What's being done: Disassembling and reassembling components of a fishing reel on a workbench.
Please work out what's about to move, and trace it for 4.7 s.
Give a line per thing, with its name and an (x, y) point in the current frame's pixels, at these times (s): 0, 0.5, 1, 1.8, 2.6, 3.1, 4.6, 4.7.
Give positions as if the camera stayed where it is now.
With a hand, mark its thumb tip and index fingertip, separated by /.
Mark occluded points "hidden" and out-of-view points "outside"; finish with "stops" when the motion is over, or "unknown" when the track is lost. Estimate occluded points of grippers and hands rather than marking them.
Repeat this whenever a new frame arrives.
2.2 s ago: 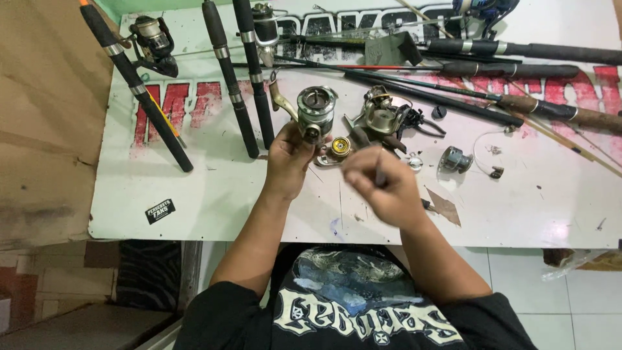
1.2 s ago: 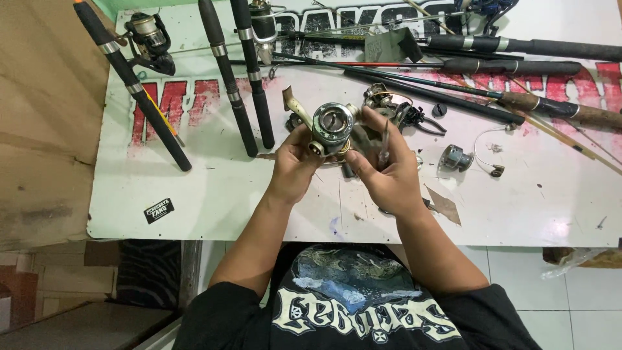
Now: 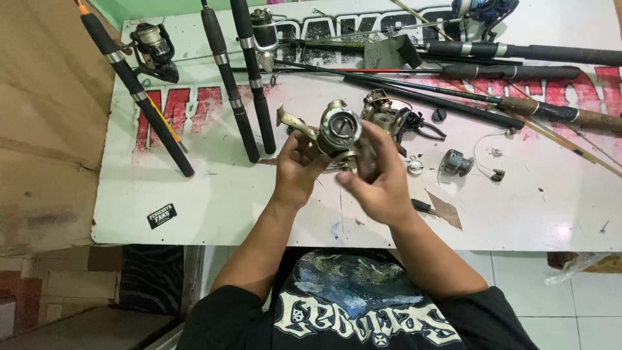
gold spinning reel: (335, 133) (321, 125) (331, 130) (332, 132) (327, 134) (317, 145) (301, 163) (299, 165)
thin metal tool: (386, 148) (386, 150) (385, 152) (395, 158) (380, 161) (388, 153) (405, 145) (407, 144)
left hand: (328, 155)/(318, 132) (319, 146)/(310, 134) (325, 152)/(318, 134) (330, 154)/(317, 134) (314, 157)/(315, 125) (307, 157)/(306, 131) (299, 175)/(291, 152) (296, 177)/(287, 152)
right hand: (336, 171)/(355, 121) (324, 204)/(328, 201) (345, 159)/(367, 119) (351, 155)/(365, 133) (348, 165)/(352, 137) (366, 167)/(373, 150) (409, 166)/(406, 142) (410, 168)/(411, 144)

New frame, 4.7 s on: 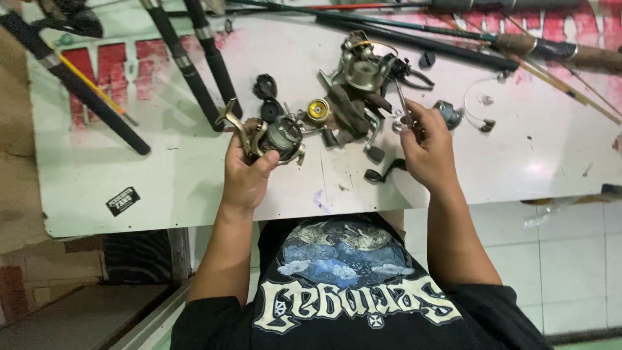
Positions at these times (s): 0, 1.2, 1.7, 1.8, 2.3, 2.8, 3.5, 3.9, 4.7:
gold spinning reel: (275, 139) (270, 149) (275, 141) (283, 140) (288, 137) (303, 145) (305, 148) (308, 146) (298, 138)
thin metal tool: (401, 101) (358, 104) (364, 99) (362, 100) hidden hidden hidden hidden hidden
silver drag knob: (399, 122) (399, 122) (399, 122) (399, 122) (384, 124) (364, 125) (351, 128) (350, 131) (403, 114)
left hand: (273, 155)/(260, 123) (266, 166)/(256, 134) (271, 156)/(265, 121) (277, 154)/(271, 121) (283, 152)/(272, 123) (304, 162)/(288, 129) (310, 166)/(291, 132) (303, 159)/(293, 132) (297, 151)/(283, 127)
right hand: (404, 130)/(406, 101) (359, 133)/(356, 119) (334, 135)/(331, 126) (341, 134)/(340, 123) (398, 130)/(395, 116) (371, 136)/(373, 116) (354, 141)/(359, 123) (353, 142)/(358, 130) (392, 121)/(405, 107)

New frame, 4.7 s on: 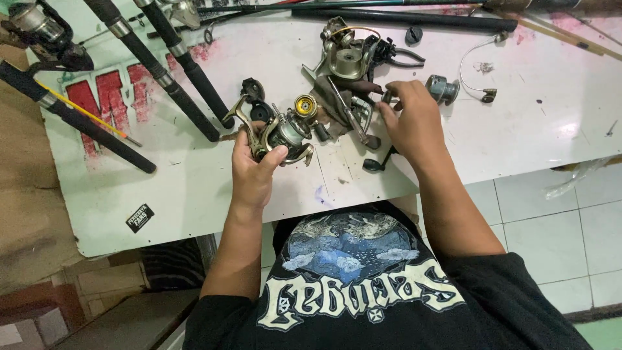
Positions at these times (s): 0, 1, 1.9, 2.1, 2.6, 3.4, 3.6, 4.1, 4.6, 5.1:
gold spinning reel: (282, 136) (281, 138) (272, 135) (273, 136) (271, 135) (273, 134) (274, 132) (276, 132) (279, 134) (295, 140)
black drag knob: (413, 34) (413, 34) (413, 34) (413, 34) (413, 34) (413, 34) (413, 34) (388, 57) (361, 83) (331, 112)
silver reel with gold bail: (346, 56) (339, 65) (335, 57) (335, 57) (335, 57) (349, 50) (339, 68) (338, 74) stops
metal pliers: (404, 57) (404, 57) (404, 57) (404, 57) (404, 57) (404, 57) (404, 57) (380, 55) (378, 53) (392, 75)
silver reel crank handle: (360, 124) hidden (353, 117) (358, 105) (361, 108) (371, 137) stops
left hand: (281, 149)/(267, 127) (284, 150)/(270, 129) (275, 148)/(258, 125) (275, 149)/(258, 126) (273, 148)/(258, 126) (273, 146)/(259, 125) (275, 144)/(260, 124) (275, 145)/(260, 124) (280, 147)/(263, 123) (301, 158)/(278, 127)
right hand: (379, 105)/(390, 89) (355, 100)/(351, 74) (353, 131)/(357, 113) (364, 106)/(366, 97) (370, 86)/(373, 81) (357, 87)/(366, 56) (350, 91)/(358, 72) (402, 55)/(400, 37) (398, 60)/(394, 46) (343, 120)/(338, 98)

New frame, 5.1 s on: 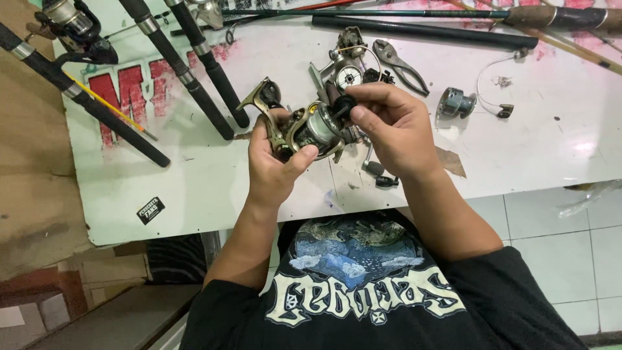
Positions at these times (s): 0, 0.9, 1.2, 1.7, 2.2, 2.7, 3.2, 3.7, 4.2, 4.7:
black drag knob: (343, 105) (356, 102) (350, 109) (345, 126) (334, 141) (336, 141) (323, 149) (331, 144) (330, 147) (330, 152)
left hand: (311, 149)/(290, 118) (325, 153)/(299, 124) (329, 146)/(301, 117) (309, 152)/(288, 118) (308, 163)/(295, 127) (314, 161)/(302, 124) (311, 159)/(301, 124) (311, 156)/(301, 119) (308, 160)/(297, 122) (309, 162)/(300, 124)
right hand: (355, 113)/(351, 92) (354, 116)/(353, 95) (353, 109)/(350, 93) (348, 134)/(343, 105) (344, 153)/(337, 124) (349, 141)/(350, 130) (332, 154)/(327, 115) (341, 146)/(341, 124) (340, 146)/(341, 124) (343, 160)/(337, 127)

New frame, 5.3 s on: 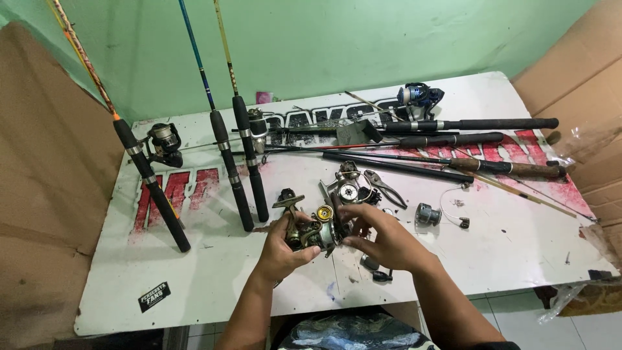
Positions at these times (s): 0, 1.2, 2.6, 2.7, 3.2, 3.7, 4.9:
right hand: (345, 242)/(340, 211) (343, 241)/(347, 231) (342, 244)/(338, 214) stops

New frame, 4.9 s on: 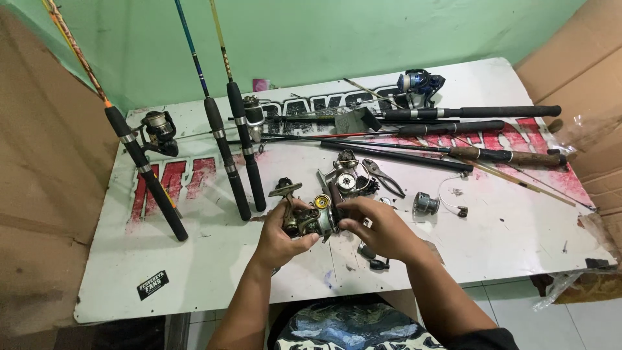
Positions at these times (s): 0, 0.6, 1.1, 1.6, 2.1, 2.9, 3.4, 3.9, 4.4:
gold spinning reel: (310, 222) (310, 223) (309, 224) (309, 223) (307, 217) (310, 218) (310, 217) (312, 204) (324, 195)
black drag knob: (337, 217) (337, 218) (336, 218) (336, 218) (339, 215) (336, 206) (337, 209) (331, 184) (336, 174)
left hand: (315, 237)/(307, 209) (314, 240)/(308, 211) (315, 240)/(307, 211) (314, 238)/(306, 209) (317, 232)/(297, 203) (295, 207)/(297, 211) (320, 228)/(304, 208) (279, 200)/(294, 193) (315, 218)/(311, 204)
right hand: (341, 226)/(338, 206) (338, 231)/(334, 204) (337, 224)/(339, 214) (338, 228)/(335, 208) (343, 214)/(340, 200) (337, 215)/(331, 197) (338, 214)/(336, 197) (330, 220)/(328, 203) (346, 197)/(346, 182)

